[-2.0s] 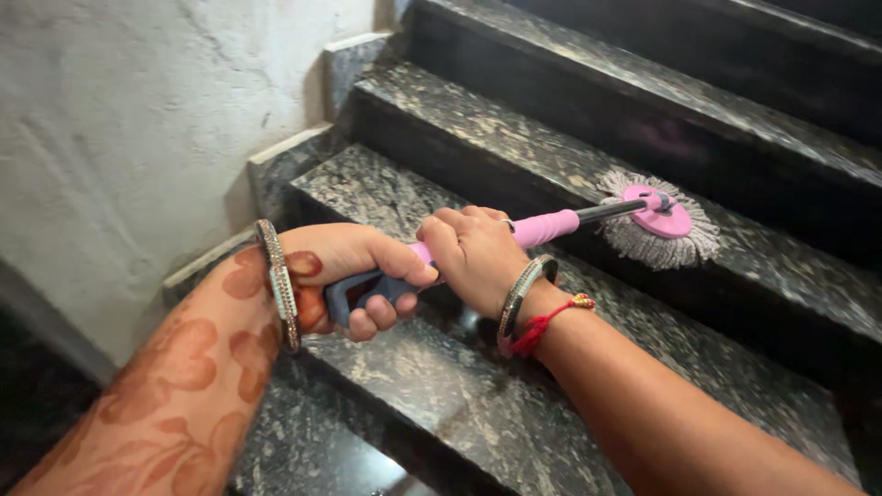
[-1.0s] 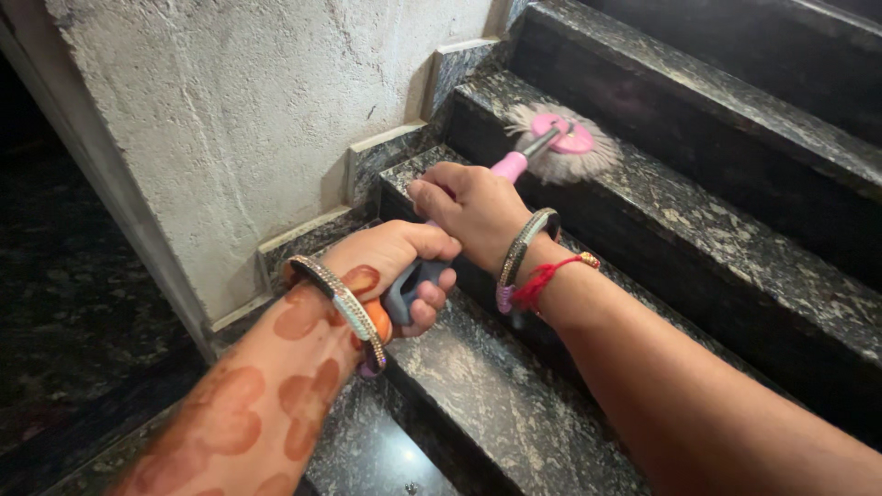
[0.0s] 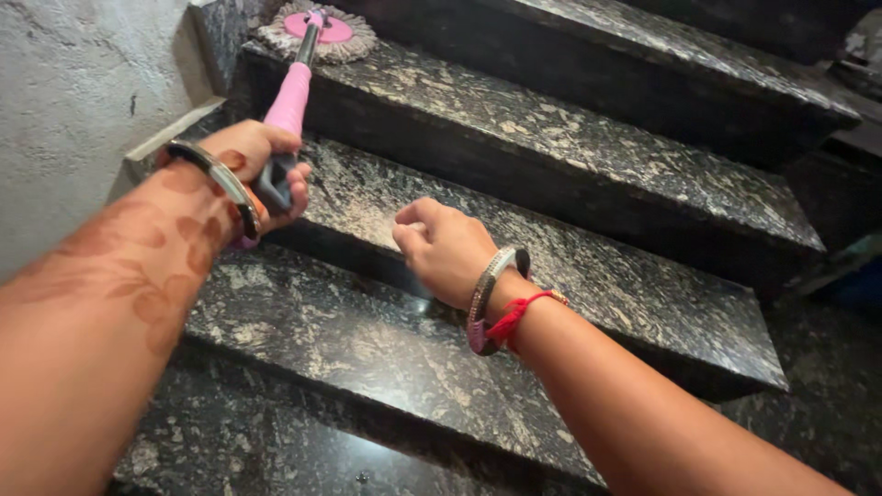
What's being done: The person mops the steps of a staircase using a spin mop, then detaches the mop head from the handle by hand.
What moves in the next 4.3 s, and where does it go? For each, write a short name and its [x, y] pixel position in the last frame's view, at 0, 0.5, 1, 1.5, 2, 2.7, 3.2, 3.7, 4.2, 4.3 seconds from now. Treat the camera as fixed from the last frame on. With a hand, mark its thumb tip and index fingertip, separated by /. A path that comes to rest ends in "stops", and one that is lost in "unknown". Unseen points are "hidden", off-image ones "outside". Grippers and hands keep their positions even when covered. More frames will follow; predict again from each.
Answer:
pink spin mop: [291, 99] [352, 124] [394, 162] [477, 190] [577, 200] [723, 229] [755, 236] [694, 232] [557, 224] [530, 219]
left hand: [298, 140]/[296, 156] [390, 200]/[381, 203] [401, 268]/[400, 270] [440, 310]/[433, 305] [529, 317]/[528, 309] [672, 333]/[665, 321] [703, 332]/[699, 325] [613, 313]/[601, 303] [461, 307]/[453, 297] [432, 305]/[428, 295]
right hand: [398, 229]/[403, 222] [401, 183]/[389, 225] [402, 180]/[375, 232] [453, 189]/[426, 231] [546, 199]/[513, 237] [675, 231]/[649, 254] [703, 237]/[683, 264] [625, 230]/[614, 255] [488, 222]/[481, 241] [460, 219]/[454, 239]

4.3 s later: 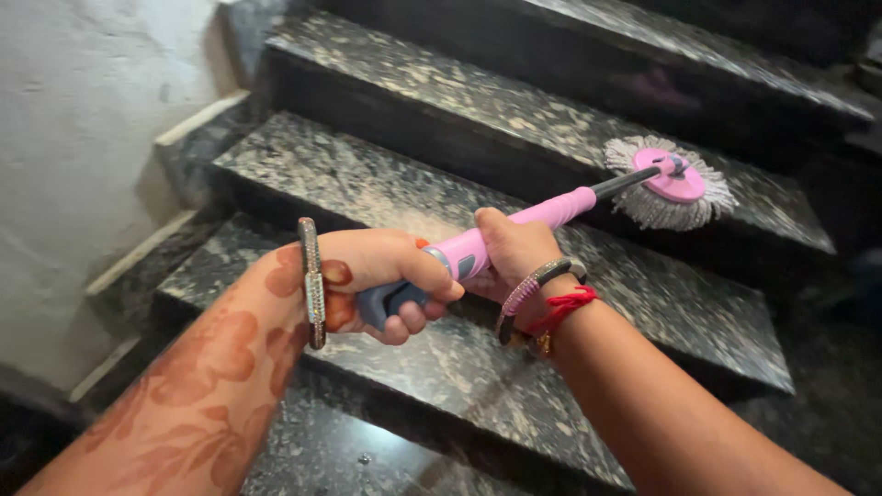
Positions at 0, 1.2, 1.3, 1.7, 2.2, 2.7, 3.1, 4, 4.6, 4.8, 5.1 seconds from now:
pink spin mop: [551, 212] [305, 162] [292, 159] [311, 152] [342, 149] [342, 159] [362, 168] [469, 194] [601, 214] [646, 224] [716, 239]
left hand: [452, 294]/[447, 284] [260, 301]/[249, 304] [272, 296]/[261, 301] [357, 262]/[355, 268] [400, 246]/[396, 254] [373, 278]/[365, 283] [369, 298]/[359, 299] [462, 324]/[459, 326] [572, 341]/[565, 340] [612, 346]/[605, 344] [677, 353]/[666, 354]
right hand: [480, 212]/[473, 232] [251, 200]/[261, 236] [250, 202]/[262, 233] [292, 184]/[315, 211] [336, 192]/[346, 222] [320, 198]/[333, 237] [334, 201]/[345, 231] [433, 224]/[438, 252] [550, 239]/[543, 265] [594, 244]/[583, 272] [657, 253]/[643, 282]

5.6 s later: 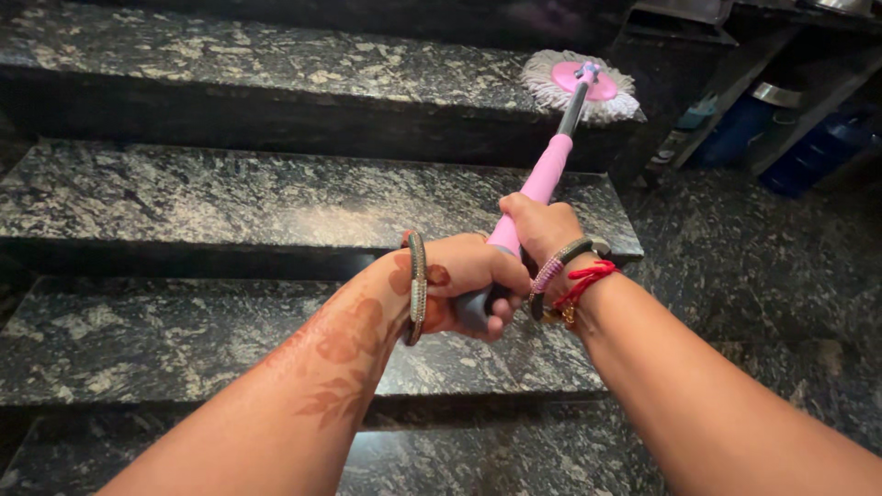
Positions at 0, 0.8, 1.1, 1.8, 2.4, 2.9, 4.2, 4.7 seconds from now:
pink spin mop: [544, 175] [483, 223] [460, 259] [425, 364] [423, 392] [473, 345] [416, 388] [337, 390]
left hand: [529, 290]/[521, 284] [450, 364]/[438, 349] [427, 419]/[409, 403] outside outside outside outside outside
right hand: [507, 199]/[508, 228] [438, 238]/[443, 248] [415, 268]/[418, 280] [390, 353]/[394, 368] [387, 440]/[400, 433] [445, 388]/[455, 395] [383, 449]/[413, 441] [347, 469]/[360, 417]

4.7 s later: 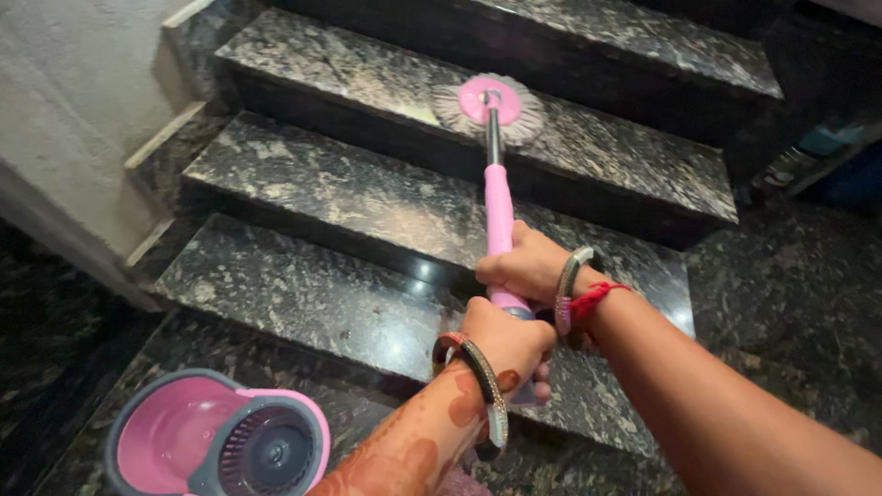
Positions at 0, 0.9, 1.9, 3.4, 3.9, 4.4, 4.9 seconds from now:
pink spin mop: [499, 207] [629, 213] [713, 220] [537, 208] [442, 204] [459, 205] [491, 201]
left hand: [554, 334]/[540, 336] [643, 346]/[631, 349] [696, 329]/[690, 328] [544, 328]/[531, 329] [492, 318]/[487, 327] [462, 349]/[455, 338] [433, 310]/[426, 307]
right hand: [478, 272]/[491, 248] [586, 261]/[600, 256] [661, 248]/[668, 266] [491, 260]/[511, 272] [419, 271]/[442, 233] [410, 262]/[446, 243] [407, 209]/[411, 241]

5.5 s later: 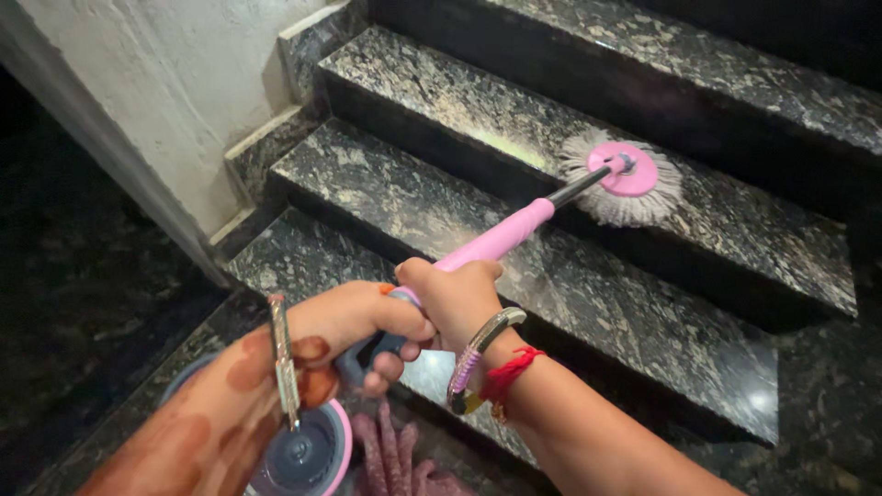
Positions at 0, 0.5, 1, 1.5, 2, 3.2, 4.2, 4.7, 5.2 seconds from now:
pink spin mop: [507, 234] [396, 184] [372, 138] [399, 111] [403, 105] [405, 80] [406, 93] [414, 93] [416, 98]
left hand: [427, 332]/[424, 334] [399, 286]/[395, 292] [398, 210]/[399, 232] [407, 160]/[411, 181] [422, 174]/[430, 206] [419, 136]/[430, 151] [423, 147]/[430, 177] [433, 132]/[428, 148] [434, 147]/[438, 176]
right hand: [402, 268]/[433, 288] [345, 240]/[365, 259] [356, 183]/[362, 214] [385, 147]/[400, 185] [379, 129]/[403, 180] [409, 119]/[403, 134] [429, 125]/[417, 134] [451, 136]/[466, 144] [451, 113]/[437, 140]

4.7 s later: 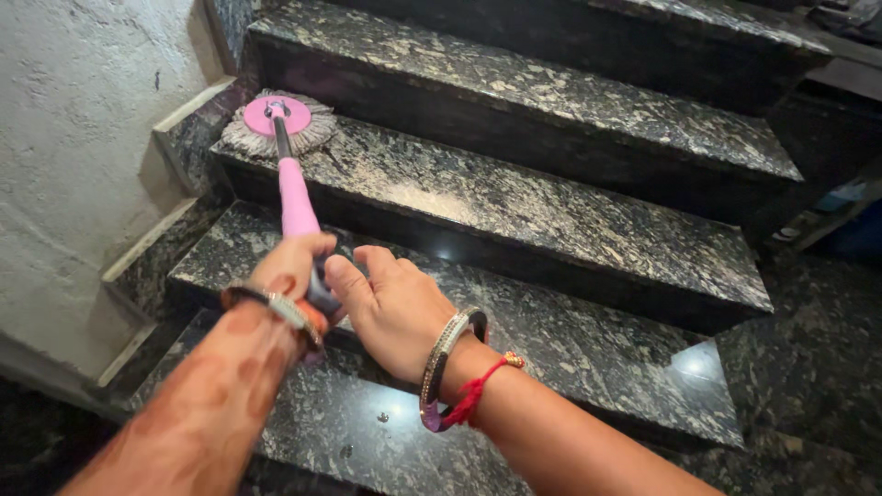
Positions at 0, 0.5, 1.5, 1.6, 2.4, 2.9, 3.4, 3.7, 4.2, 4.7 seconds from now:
pink spin mop: [296, 200] [286, 232] [297, 237] [300, 247] [294, 207] [315, 242] [342, 288] [382, 301] [351, 299] [276, 309]
left hand: [327, 236]/[326, 254] [324, 274]/[334, 308] [346, 312]/[342, 333] [350, 327]/[354, 353] [333, 265]/[333, 270] [337, 327]/[340, 347] [353, 442]/[343, 440] [345, 467]/[331, 467] [265, 405]/[250, 411] [210, 434]/[215, 447]
right hand: [338, 265]/[362, 255] [327, 253]/[324, 269] [325, 264]/[340, 262] [330, 262]/[346, 260] [319, 274]/[333, 276] [261, 302]/[276, 348] [250, 359]/[301, 393] [249, 373]/[303, 399] [336, 374]/[323, 287] [250, 401]/[231, 302]

